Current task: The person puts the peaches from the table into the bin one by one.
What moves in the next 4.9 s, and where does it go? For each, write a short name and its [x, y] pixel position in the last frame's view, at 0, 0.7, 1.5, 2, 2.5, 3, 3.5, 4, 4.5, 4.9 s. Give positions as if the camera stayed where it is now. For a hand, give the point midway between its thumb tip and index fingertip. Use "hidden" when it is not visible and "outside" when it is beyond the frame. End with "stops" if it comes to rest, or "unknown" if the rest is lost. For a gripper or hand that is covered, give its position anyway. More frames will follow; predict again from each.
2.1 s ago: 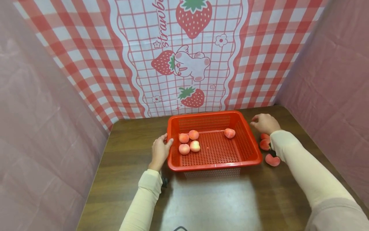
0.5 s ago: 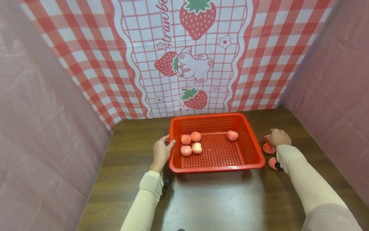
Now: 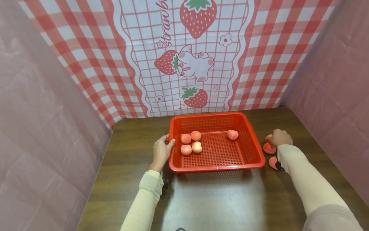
orange-pink peach: [269, 138] [271, 133] [265, 122] [260, 117] [251, 113] [238, 113] [232, 118] [225, 127] [221, 133] [220, 133]
right hand: [271, 135] [272, 129] [267, 118] [261, 114] [252, 111] [239, 111] [233, 115] [226, 124] [222, 129] [222, 131]

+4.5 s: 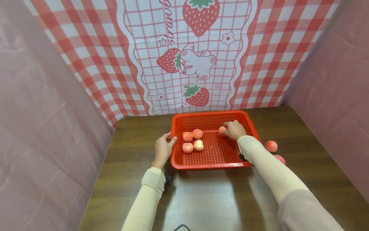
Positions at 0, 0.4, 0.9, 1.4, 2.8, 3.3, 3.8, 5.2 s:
right hand: [224, 128] [224, 129] [226, 128] [228, 124] [251, 115] [262, 120] [269, 135] [271, 144]

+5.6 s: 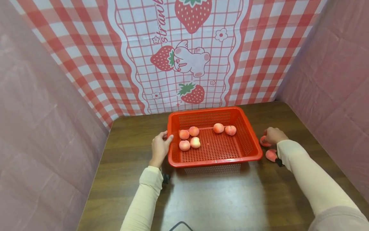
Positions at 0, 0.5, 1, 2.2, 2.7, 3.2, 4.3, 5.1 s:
red-orange peach: [265, 141] [265, 139] [265, 130] [256, 115] [248, 113] [238, 117] [226, 132] [223, 138]
right hand: [265, 138] [265, 136] [265, 129] [257, 113] [249, 112] [239, 116] [225, 130] [222, 137]

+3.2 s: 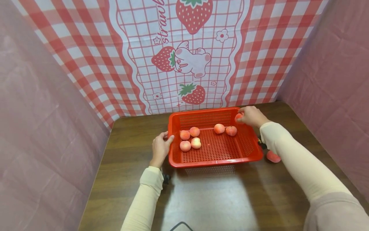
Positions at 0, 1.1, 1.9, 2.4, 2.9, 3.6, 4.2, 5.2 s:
red-orange peach: [239, 118] [226, 132] [224, 139] stops
right hand: [240, 117] [226, 131] [222, 137] [222, 138] [225, 136] [227, 128] [231, 123] [249, 119]

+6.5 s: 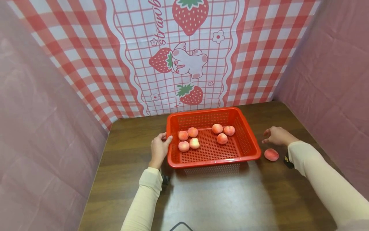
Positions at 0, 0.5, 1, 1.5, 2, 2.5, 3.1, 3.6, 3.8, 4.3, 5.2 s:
dark pink peach: [272, 155] [272, 155] [271, 155] [270, 154] [269, 149] [268, 140] [262, 127] [253, 120] [246, 120] [234, 125] [232, 138]
right hand: [265, 139] [268, 149] [269, 153] [269, 153] [268, 147] [266, 138] [261, 124] [253, 117] [245, 117] [234, 122] [232, 136]

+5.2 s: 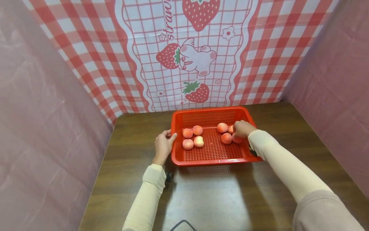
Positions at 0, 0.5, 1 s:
right hand: [238, 136] [238, 137] [237, 126]

